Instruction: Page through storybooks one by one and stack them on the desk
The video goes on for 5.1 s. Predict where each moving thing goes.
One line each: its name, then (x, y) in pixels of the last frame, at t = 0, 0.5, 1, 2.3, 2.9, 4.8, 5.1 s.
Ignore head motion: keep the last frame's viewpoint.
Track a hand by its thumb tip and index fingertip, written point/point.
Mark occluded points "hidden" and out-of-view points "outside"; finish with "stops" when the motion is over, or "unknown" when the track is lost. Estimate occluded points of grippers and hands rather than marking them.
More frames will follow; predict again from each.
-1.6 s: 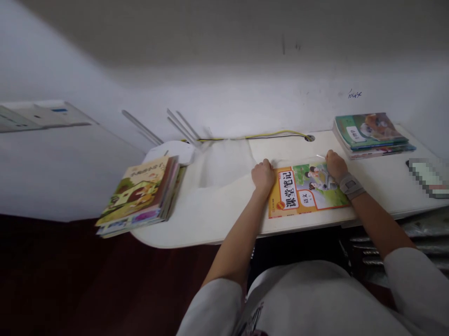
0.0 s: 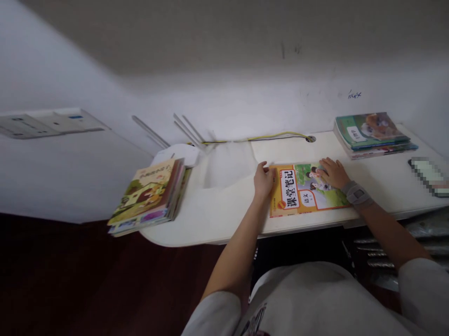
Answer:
orange and green Chinese workbook: (309, 189) (307, 187) (307, 188) (306, 189) (308, 189) (327, 140) (368, 120)
left hand: (273, 169)/(267, 162) (279, 167)/(273, 170) (279, 166)/(274, 170) (301, 162)/(301, 163) (277, 166)/(273, 168) (288, 153)/(276, 135) (335, 126)/(325, 114)
right hand: (319, 171)/(318, 164) (326, 166)/(324, 163) (321, 160)/(330, 164) (303, 174)/(303, 164) (315, 175)/(316, 162) (337, 168)/(332, 161) (332, 171)/(327, 168)

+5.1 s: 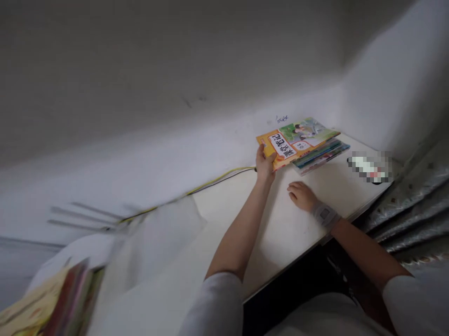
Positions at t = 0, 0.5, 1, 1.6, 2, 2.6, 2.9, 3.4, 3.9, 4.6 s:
orange and green Chinese workbook: (297, 141) (307, 141) stops
yellow storybook with a house picture: (32, 308) (32, 308) (32, 308) (32, 308) (32, 308) (32, 308) (32, 308) (32, 308) (32, 308) outside
clear plastic book cover: hidden hidden hidden (157, 243) (159, 248) (254, 223) (278, 214) (280, 216) (252, 230) (233, 244)
left hand: (275, 153)/(262, 143) (291, 152)/(282, 144) unknown
right hand: (291, 194)/(286, 193) (288, 194)/(287, 195) (291, 193)/(287, 193) (294, 194)/(291, 191) (295, 194)/(293, 191) (294, 193)/(292, 189) (289, 200)/(289, 190) (288, 199)/(286, 187) (277, 223)/(269, 213) (229, 301)/(216, 279)

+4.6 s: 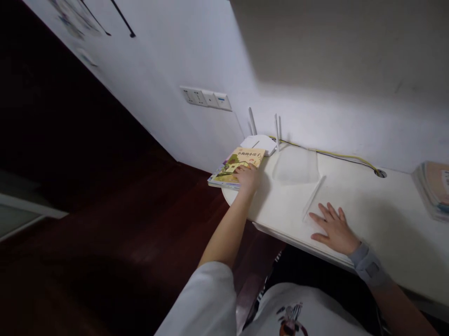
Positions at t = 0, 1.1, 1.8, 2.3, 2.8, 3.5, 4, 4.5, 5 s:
yellow storybook with a house picture: (239, 166) (332, 202) (329, 207) (330, 208) (345, 206) (340, 208) (345, 210) (344, 215) (342, 215)
clear plastic book cover: (340, 207) (360, 216) (360, 216) (360, 216) (360, 216) (370, 218) (372, 219) (370, 223) (364, 222)
left hand: (254, 173)/(248, 165) (317, 201)/(319, 193) (313, 206)/(308, 197) (318, 209)/(309, 197) (364, 235)/(365, 201) (366, 235)/(377, 225) (385, 242)/(378, 219) (388, 242)/(374, 215) (388, 236)/(378, 212)
right hand: (312, 236)/(310, 215) (381, 239)/(380, 226) (382, 239)/(381, 225) (381, 240)/(381, 225) (382, 239)/(381, 225) (391, 237)/(385, 220) (388, 236)/(384, 221) (386, 236)/(383, 222) (382, 218)/(383, 206)

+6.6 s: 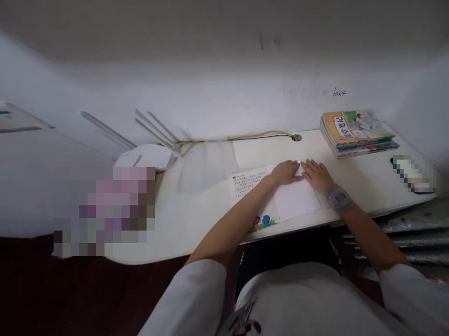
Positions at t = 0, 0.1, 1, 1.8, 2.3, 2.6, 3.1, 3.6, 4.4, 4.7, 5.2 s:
yellow storybook with a house picture: (274, 199) (274, 199) (273, 200) (274, 194) (275, 196) (279, 193) (278, 190) (284, 189) (292, 189) stops
clear plastic book cover: (289, 196) (289, 197) (289, 198) (291, 192) (291, 193) (287, 191) (275, 191) (277, 189) (282, 191) (282, 191) (274, 192)
left hand: (303, 179)/(301, 167) (303, 180)/(301, 166) (302, 181)/(301, 163) (296, 164)/(301, 159) (304, 195)/(293, 176) (304, 188)/(293, 170) (256, 189)/(246, 175) (257, 189)/(247, 176) (259, 190)/(250, 179) (260, 190)/(252, 180) (236, 185)/(237, 190)
right hand: (304, 173)/(301, 164) (303, 174)/(301, 165) (303, 174)/(301, 166) (303, 173)/(302, 163) (301, 175)/(302, 164) (302, 176)/(302, 166) (285, 203)/(285, 186) (292, 206)/(291, 186) (304, 207)/(298, 187) (302, 206)/(297, 188) (282, 214)/(282, 196)

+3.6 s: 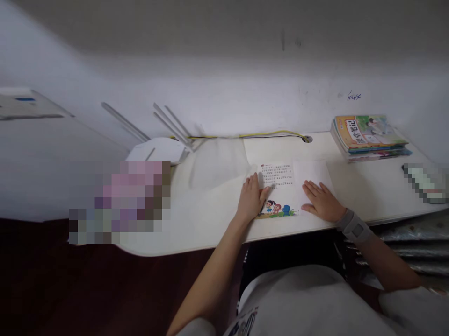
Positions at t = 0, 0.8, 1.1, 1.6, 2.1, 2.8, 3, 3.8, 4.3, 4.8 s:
yellow storybook with a house picture: (294, 189) (302, 190) (301, 189) (300, 189) (331, 193) (323, 195) (324, 193) (318, 195) (310, 195) (311, 196)
clear plastic book cover: (290, 189) (295, 190) (295, 190) (289, 190) (303, 176) (282, 198) (283, 198) (274, 197) (270, 198) (270, 199)
left hand: (268, 188)/(257, 174) (270, 189)/(260, 177) (270, 189)/(262, 179) (249, 183)/(249, 188) (289, 156)/(295, 161) (310, 202)/(299, 188) (315, 208)/(303, 189) (281, 201)/(272, 184) (277, 202)/(269, 185) (283, 202)/(271, 185)
right hand: (302, 207)/(301, 187) (314, 208)/(308, 188) (312, 207)/(307, 190) (293, 215)/(293, 197) (340, 171)/(327, 163) (341, 189)/(340, 180) (349, 188)/(339, 182) (292, 194)/(284, 181) (280, 196)/(274, 184) (287, 177)/(289, 166)

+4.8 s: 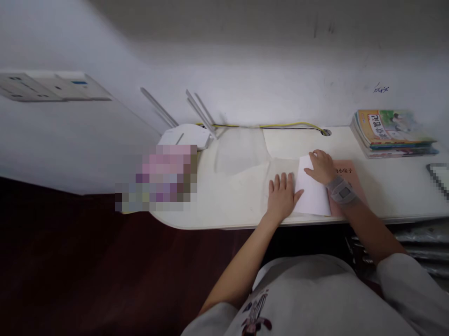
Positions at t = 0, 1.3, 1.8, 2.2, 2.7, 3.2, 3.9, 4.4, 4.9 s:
yellow storybook with a house picture: (328, 188) (328, 189) (327, 190) (327, 190) (326, 192) (326, 190) (324, 190) (323, 190) (318, 188)
clear plastic book cover: (289, 188) (289, 189) (289, 189) (283, 189) (284, 190) (288, 190) (285, 190) (283, 191) (278, 191)
left hand: (301, 191)/(289, 175) (303, 192)/(289, 175) (301, 191)/(291, 174) (276, 175)/(282, 169) (280, 171)/(290, 163) (296, 194)/(293, 175) unknown
right hand: (306, 168)/(308, 157) (304, 173)/(307, 164) (304, 170)/(303, 161) (304, 168)/(301, 159) (304, 170)/(300, 163) (304, 166)/(301, 158) (305, 198)/(306, 180) (305, 192)/(308, 174) (295, 196)/(300, 174)

